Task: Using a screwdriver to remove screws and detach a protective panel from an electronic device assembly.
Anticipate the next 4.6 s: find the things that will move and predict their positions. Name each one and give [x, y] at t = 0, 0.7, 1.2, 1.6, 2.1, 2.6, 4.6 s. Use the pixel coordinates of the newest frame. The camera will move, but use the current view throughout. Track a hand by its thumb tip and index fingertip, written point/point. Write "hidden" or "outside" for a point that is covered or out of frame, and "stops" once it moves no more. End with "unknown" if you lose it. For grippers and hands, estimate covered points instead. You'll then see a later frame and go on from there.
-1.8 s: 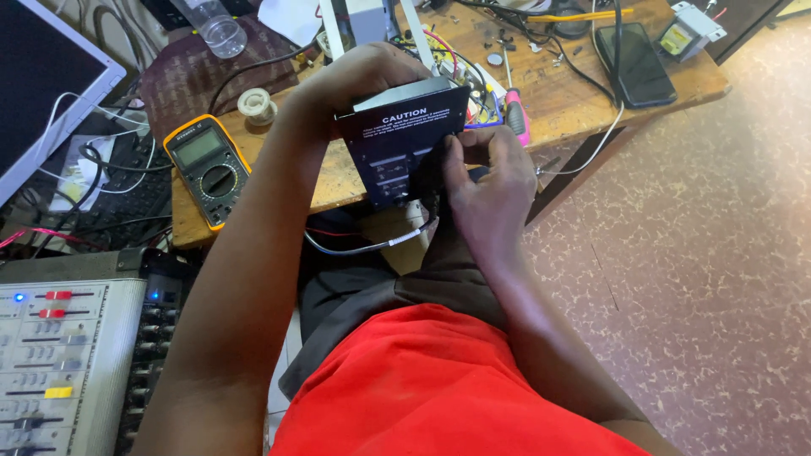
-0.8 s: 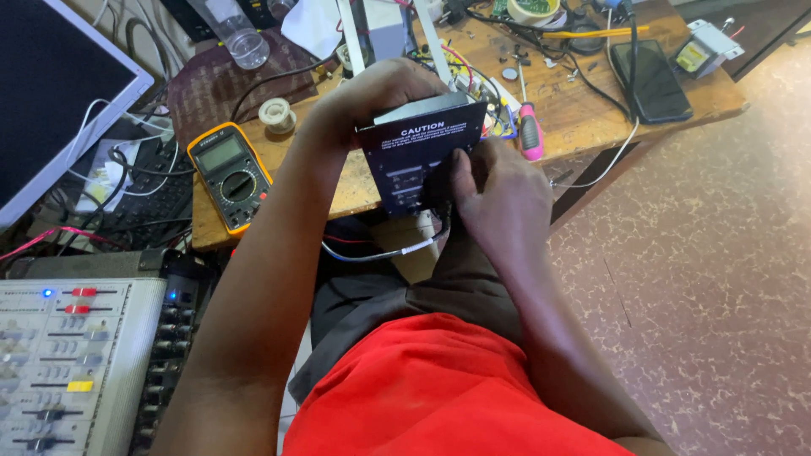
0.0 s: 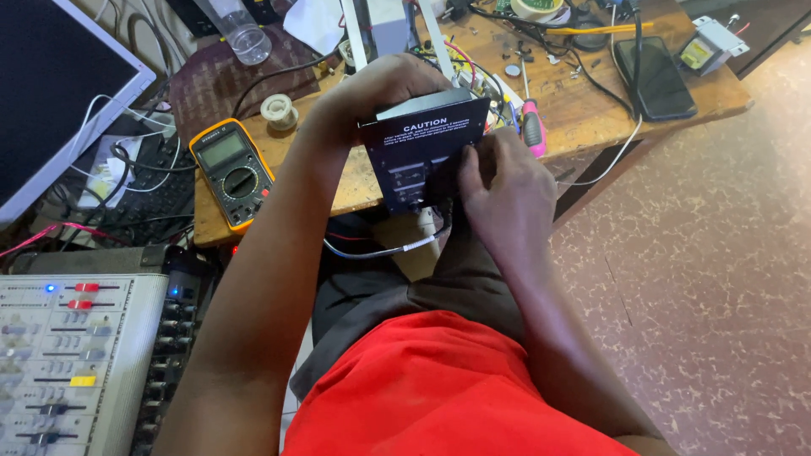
pink and black screwdriver: [530, 110] [530, 110] [530, 110] [530, 110] [537, 109] [575, 88] [515, 243]
left hand: [453, 117]/[439, 120] [459, 120]/[436, 119] [460, 121]/[436, 120] [458, 114]/[476, 104] [471, 99]/[476, 104] [464, 106]/[467, 111] [477, 76]/[476, 83]
right hand: [470, 152]/[486, 157] [474, 146]/[487, 153] [445, 68]/[444, 74] [460, 66]/[453, 86] [521, 145]/[547, 122] [593, 140]/[577, 132] [520, 291]/[503, 271]

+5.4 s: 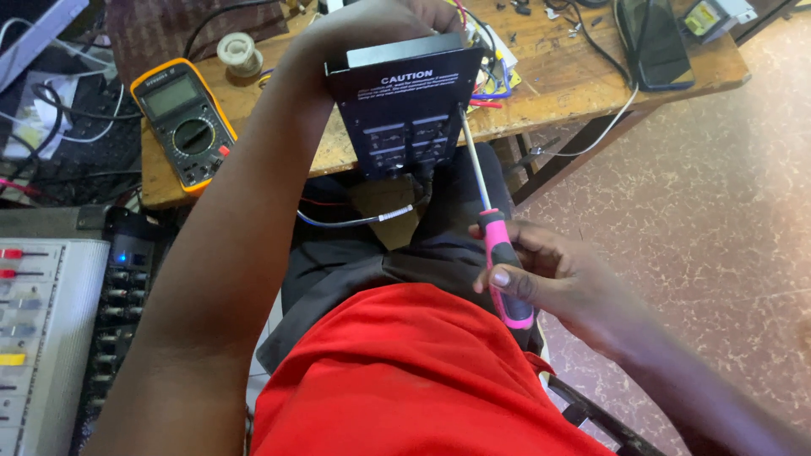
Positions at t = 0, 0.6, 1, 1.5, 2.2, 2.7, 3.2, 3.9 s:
pink and black screwdriver: [493, 223] [482, 227] [491, 223] [489, 228] [503, 221] [478, 223] [481, 219] [499, 271]
left hand: [456, 29]/[454, 33] [459, 59]/[462, 62] [443, 55]/[457, 65] [438, 58]/[456, 69] [436, 58]/[459, 64] [433, 57]/[460, 65] [429, 44]/[463, 60] [319, 68]/[328, 68]
right hand: [494, 272]/[476, 248] [488, 268]/[466, 235] [503, 230]/[477, 231] [491, 222]/[472, 211] [487, 187]/[483, 204] [466, 185]/[465, 178] [462, 165]/[464, 167] [494, 208]/[486, 216]

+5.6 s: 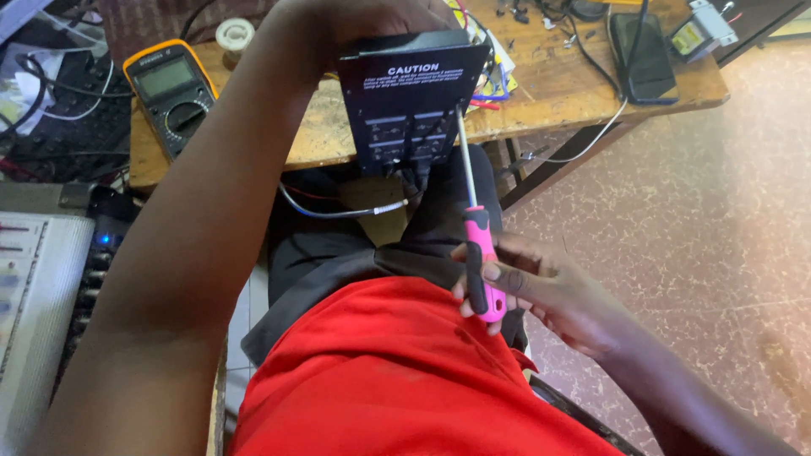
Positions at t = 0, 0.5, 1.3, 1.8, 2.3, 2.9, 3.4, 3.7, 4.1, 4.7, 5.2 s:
pink and black screwdriver: [476, 218] [481, 219] [481, 218] [492, 209] [471, 213] [481, 214] [476, 215] [486, 214] [478, 215] [465, 218] [465, 216]
right hand: [486, 270]/[456, 260] [489, 272]/[458, 262] [490, 269]/[459, 261] [512, 255]/[482, 239] [488, 238]/[445, 202] [490, 209]/[470, 190] [488, 209]/[458, 173] [486, 216]/[476, 191] [481, 222]/[462, 184] [477, 222]/[447, 186] [472, 214]/[445, 185]

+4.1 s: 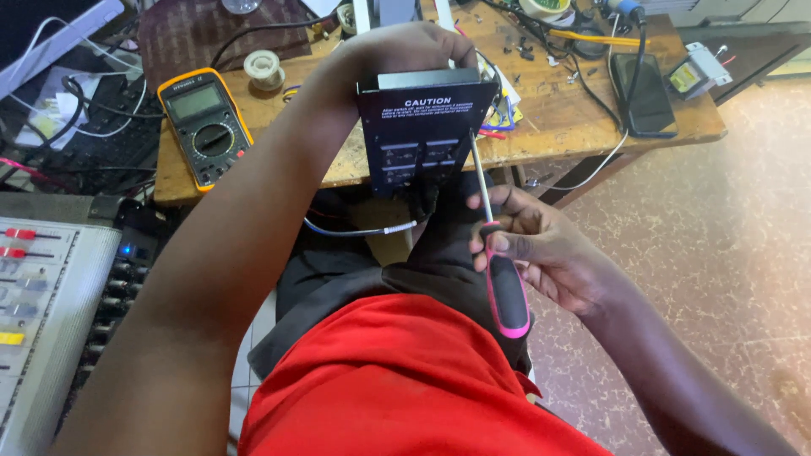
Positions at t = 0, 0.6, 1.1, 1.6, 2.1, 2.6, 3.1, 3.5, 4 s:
pink and black screwdriver: [492, 233] [479, 235] [478, 233] [478, 233] [481, 234] [486, 234] [473, 237] [486, 233] [497, 231]
right hand: [495, 239]/[476, 203] [490, 239]/[462, 205] [485, 231]/[459, 203] [478, 239]/[462, 214] [474, 241]/[462, 220] [489, 239]/[470, 220] [486, 243]/[456, 214] [488, 239]/[477, 225] [499, 239]/[483, 217]

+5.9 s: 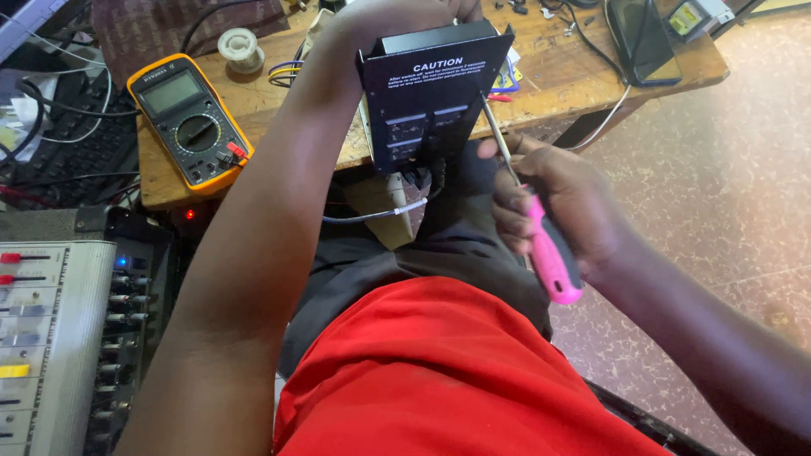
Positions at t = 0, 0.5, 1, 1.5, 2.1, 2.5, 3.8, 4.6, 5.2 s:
pink and black screwdriver: [526, 203] [519, 208] [474, 298] [470, 291] [505, 230] [525, 199] [506, 202] stops
right hand: [511, 170]/[485, 153] [496, 149]/[477, 140] [444, 265]/[424, 256] [457, 312]/[437, 294] [501, 246]/[473, 226] [526, 200]/[501, 174] [495, 196]/[474, 156] [504, 194]/[473, 194] [505, 192]/[477, 196]

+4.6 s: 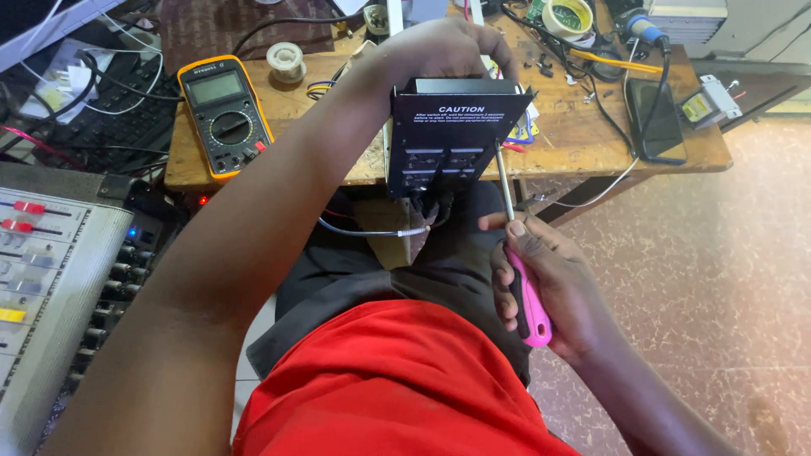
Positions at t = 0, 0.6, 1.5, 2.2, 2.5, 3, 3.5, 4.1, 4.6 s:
pink and black screwdriver: [516, 241] [516, 243] [520, 244] [446, 249] [415, 243] [413, 246] [419, 244] [418, 245] [524, 251]
left hand: [482, 96]/[502, 91] [492, 42]/[503, 22] [496, 36]/[496, 46] [391, 96]/[400, 85] [377, 146]/[387, 112] [388, 146]/[391, 116] [388, 148]/[386, 128] [397, 148]/[386, 129] [406, 103]/[421, 78]
right hand: [510, 232]/[482, 227] [511, 231]/[484, 230] [519, 228]/[497, 235] [437, 261]/[422, 267] [405, 246]/[393, 251] [406, 247]/[392, 251] [410, 240]/[400, 245] [417, 220]/[406, 238] [501, 254]/[488, 244]

